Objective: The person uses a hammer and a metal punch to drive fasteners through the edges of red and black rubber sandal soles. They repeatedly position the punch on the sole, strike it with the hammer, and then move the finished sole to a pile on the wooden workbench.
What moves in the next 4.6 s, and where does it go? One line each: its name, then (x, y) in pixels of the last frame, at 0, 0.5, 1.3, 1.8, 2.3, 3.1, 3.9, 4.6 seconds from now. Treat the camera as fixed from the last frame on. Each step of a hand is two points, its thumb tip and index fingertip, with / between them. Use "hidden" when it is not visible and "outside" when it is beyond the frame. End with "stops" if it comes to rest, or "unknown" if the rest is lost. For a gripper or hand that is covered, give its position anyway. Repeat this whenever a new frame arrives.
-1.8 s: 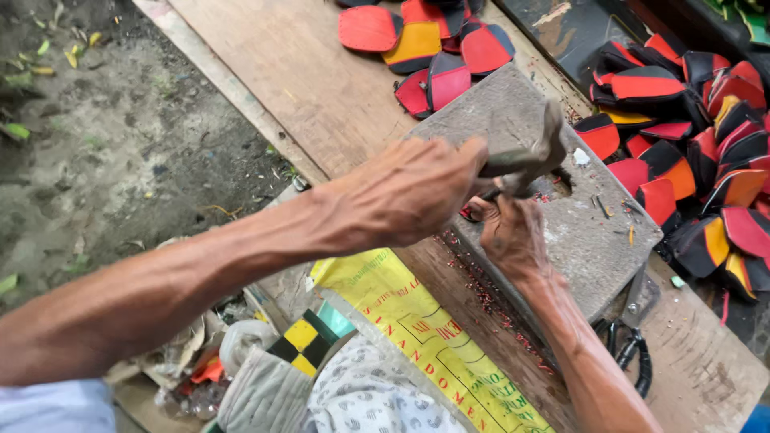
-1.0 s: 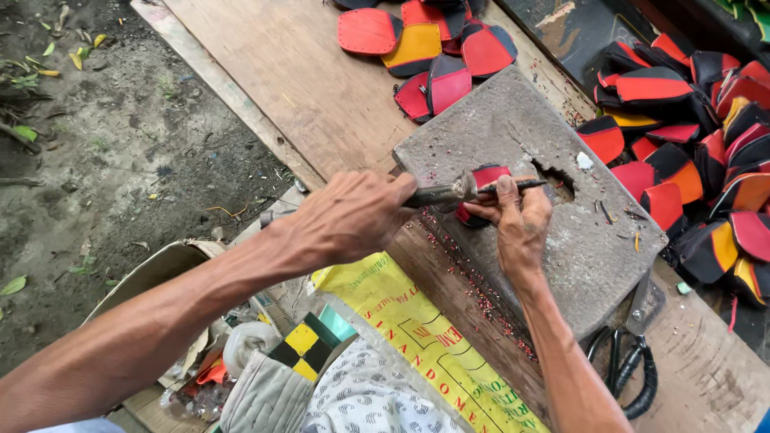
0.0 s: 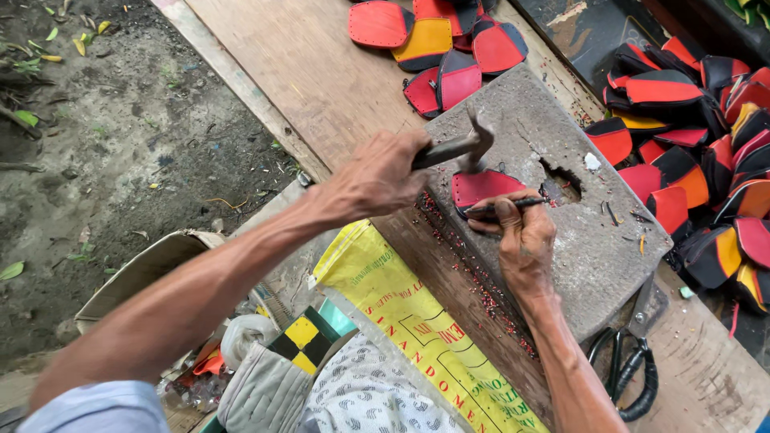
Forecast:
claw hammer: (439, 152) (468, 157) (428, 117) (489, 163) (491, 158) (453, 179) (444, 186) (466, 127)
thin metal punch: (508, 204) (501, 205) (488, 198) (476, 203) (479, 201) (508, 202) (517, 215) (507, 192)
red and black sole piece: (486, 195) (484, 196) (473, 193) (494, 192) (479, 201) (488, 211) (492, 212) (486, 205)
left hand: (426, 175)/(423, 160) (462, 199)/(447, 161) (432, 151)/(406, 128) (476, 188)/(448, 175) (483, 175)/(463, 170) (438, 196)/(426, 187) (432, 205)/(419, 194) (456, 153)/(444, 145)
right hand: (504, 200)/(497, 204) (494, 200)/(488, 205) (480, 194)/(477, 201) (474, 197)/(475, 191) (473, 196)/(474, 188) (507, 195)/(500, 200) (523, 208)/(515, 211) (495, 189)/(494, 193)

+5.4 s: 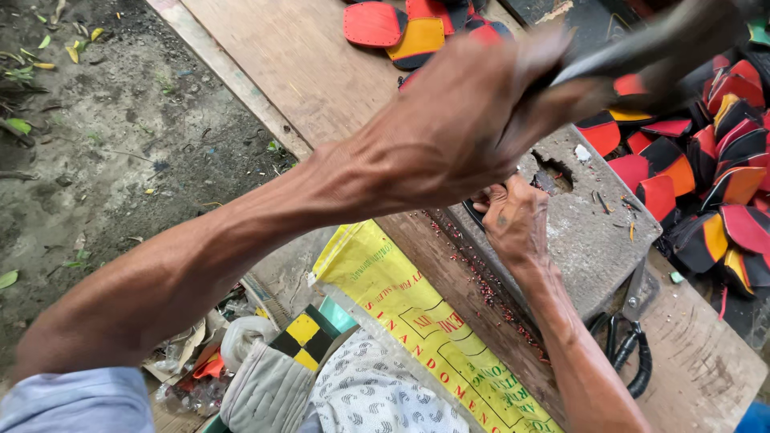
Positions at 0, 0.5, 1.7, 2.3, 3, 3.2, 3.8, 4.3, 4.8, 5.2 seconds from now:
claw hammer: (614, 60) (524, 131) (520, 155) (543, 126) (474, 181) (454, 196) (443, 200) (445, 178) (433, 150) (446, 143)
thin metal punch: (506, 183) (505, 181) (504, 200) (503, 196) (521, 213) (561, 203) (631, 176) (530, 222) (509, 193) (501, 188)
red and black sole piece: (476, 207) (485, 196) (489, 206) (489, 199) (499, 215) (505, 205) (505, 205) (505, 205) (481, 178) (478, 184)
left hand: (594, 96)/(573, 87) (506, 165)/(473, 155) (497, 179)/(465, 169) (529, 151)/(488, 146) (449, 193)/(433, 184) (430, 210)/(428, 195) (425, 214)/(410, 200) (418, 193)/(410, 183) (411, 175)/(406, 167) (430, 161)/(410, 155)
right hand: (490, 178)/(486, 185) (496, 183)/(493, 192) (495, 189)/(497, 197) (494, 195)/(492, 204) (515, 201)/(508, 211) (573, 194)/(558, 197) (636, 168)/(632, 170) (539, 215)/(526, 217) (510, 187)/(501, 195) (497, 182)/(491, 189)

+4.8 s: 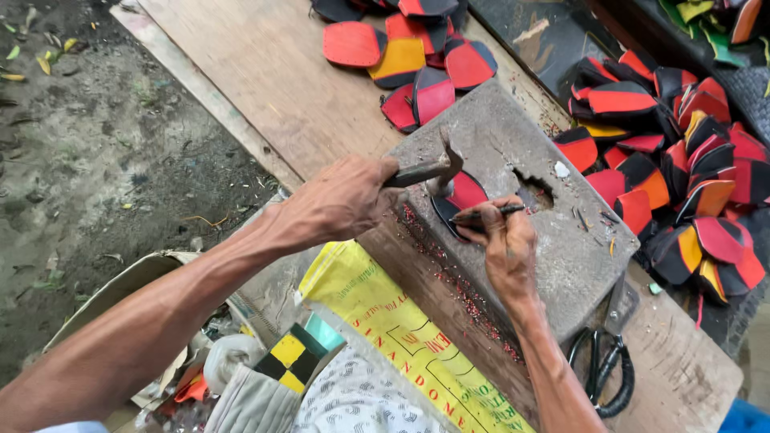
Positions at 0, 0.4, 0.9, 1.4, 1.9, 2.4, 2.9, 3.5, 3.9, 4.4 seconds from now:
claw hammer: (413, 174) (425, 169) (437, 164) (483, 179) (494, 168) (477, 166) (587, 68) (484, 165) (583, 58) (435, 171)
thin metal punch: (488, 213) (481, 208) (481, 208) (477, 209) (476, 200) (485, 209) (487, 211) (490, 213) (494, 216) (498, 220)
left hand: (392, 200)/(387, 192) (410, 187)/(390, 180) (430, 186)/(399, 177) (481, 188)/(455, 185) (462, 172)/(449, 179) (467, 189)/(428, 180) (602, 117)/(592, 98) (472, 190)/(436, 182) (570, 145)/(545, 134) (408, 190)/(398, 186)
right hand: (490, 208)/(481, 214) (477, 203)/(471, 209) (471, 207)/(472, 210) (466, 202)/(468, 210) (471, 198)/(468, 204) (478, 205)/(476, 209) (476, 211)/(475, 216) (481, 211)/(478, 214) (479, 215)/(477, 218) (496, 210)/(489, 221)

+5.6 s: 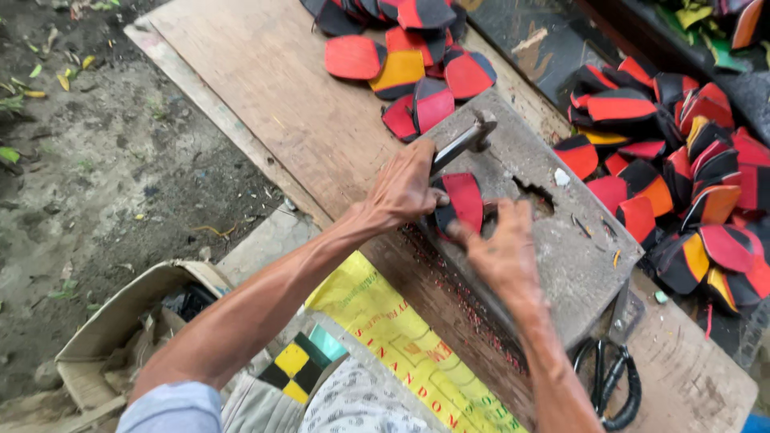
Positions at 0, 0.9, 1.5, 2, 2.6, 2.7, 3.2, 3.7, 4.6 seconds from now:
claw hammer: (451, 149) (404, 141) (430, 150) (427, 164) (437, 164) (436, 161) (434, 158) (436, 156) (425, 142)
thin metal punch: (491, 214) (504, 214) (493, 214) (608, 208) (604, 202) (560, 211) (492, 224) (484, 213) (469, 213)
left hand: (447, 199)/(427, 166) (416, 187)/(398, 170) (439, 210)/(414, 176) (432, 219)/(408, 185) (436, 215)/(412, 179) (435, 213)/(410, 176) (433, 209)/(410, 171) (434, 208)/(410, 173) (439, 167)/(414, 168)
right hand: (467, 228)/(494, 208) (466, 218)/(483, 209) (460, 220)/(484, 213) (605, 196)/(606, 198) (613, 193)/(602, 197) (563, 204)/(553, 207) (489, 220)/(485, 216) (468, 209)/(472, 216) (460, 208)/(459, 215)

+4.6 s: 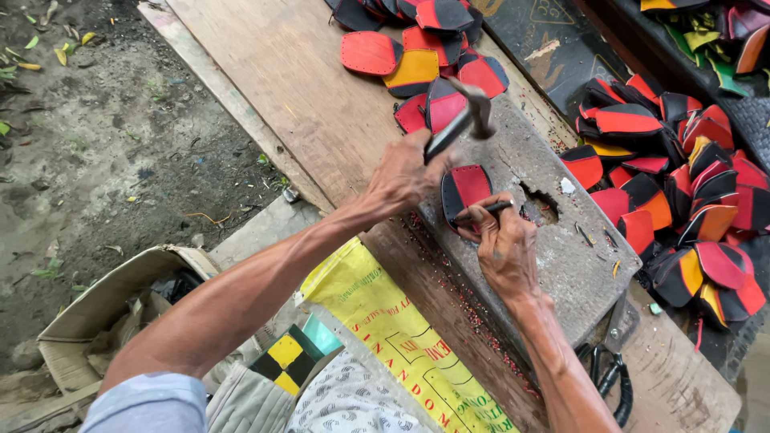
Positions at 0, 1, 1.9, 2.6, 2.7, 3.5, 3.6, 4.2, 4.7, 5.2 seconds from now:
claw hammer: (445, 135) (510, 139) (495, 173) (516, 166) (541, 156) (431, 178) (427, 196) (427, 188) (440, 153) (494, 163)
thin metal punch: (484, 210) (473, 207) (477, 206) (482, 218) (481, 218) (487, 214) (491, 215) (524, 223) (475, 207) (467, 201)
red and black sole piece: (467, 196) (470, 203) (462, 209) (468, 213) (465, 226) (471, 204) (471, 208) (471, 212) (464, 206) (471, 200)
left hand: (458, 161)/(431, 160) (489, 174)/(453, 172) (469, 192)/(449, 187) (489, 189)/(457, 182) (504, 194)/(471, 179) (407, 207)/(395, 192) (406, 210)/(394, 199) (387, 202)/(398, 186) (425, 176)/(412, 162) (470, 186)/(444, 175)
right hand: (475, 205)/(473, 211) (458, 206)/(467, 210) (468, 209)/(470, 208) (470, 215)/(470, 224) (468, 216)/(469, 219) (475, 213)/(479, 220) (477, 211)/(482, 222) (516, 212)/(513, 217) (468, 202)/(465, 208) (455, 199)/(459, 203)

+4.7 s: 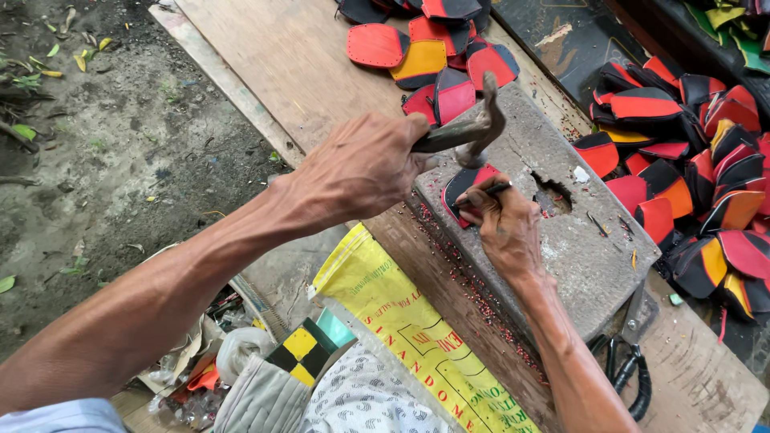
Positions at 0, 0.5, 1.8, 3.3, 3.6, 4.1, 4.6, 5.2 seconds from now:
claw hammer: (443, 137) (496, 143) (482, 151) (471, 155) (478, 154) (493, 163) (555, 92) (434, 194)
left hand: (428, 160)/(416, 147) (472, 167)/(446, 158) (476, 177)/(439, 170) (456, 181)/(423, 173) (466, 180)/(428, 171) (470, 186)/(441, 180) (517, 135)/(489, 135) (397, 205)/(395, 195)
right hand: (475, 189)/(473, 196) (463, 186)/(466, 190) (475, 190)/(473, 193) (479, 194)/(475, 193) (478, 196)/(476, 201) (469, 199)/(474, 200) (474, 194)/(478, 198) (486, 186)/(490, 198)

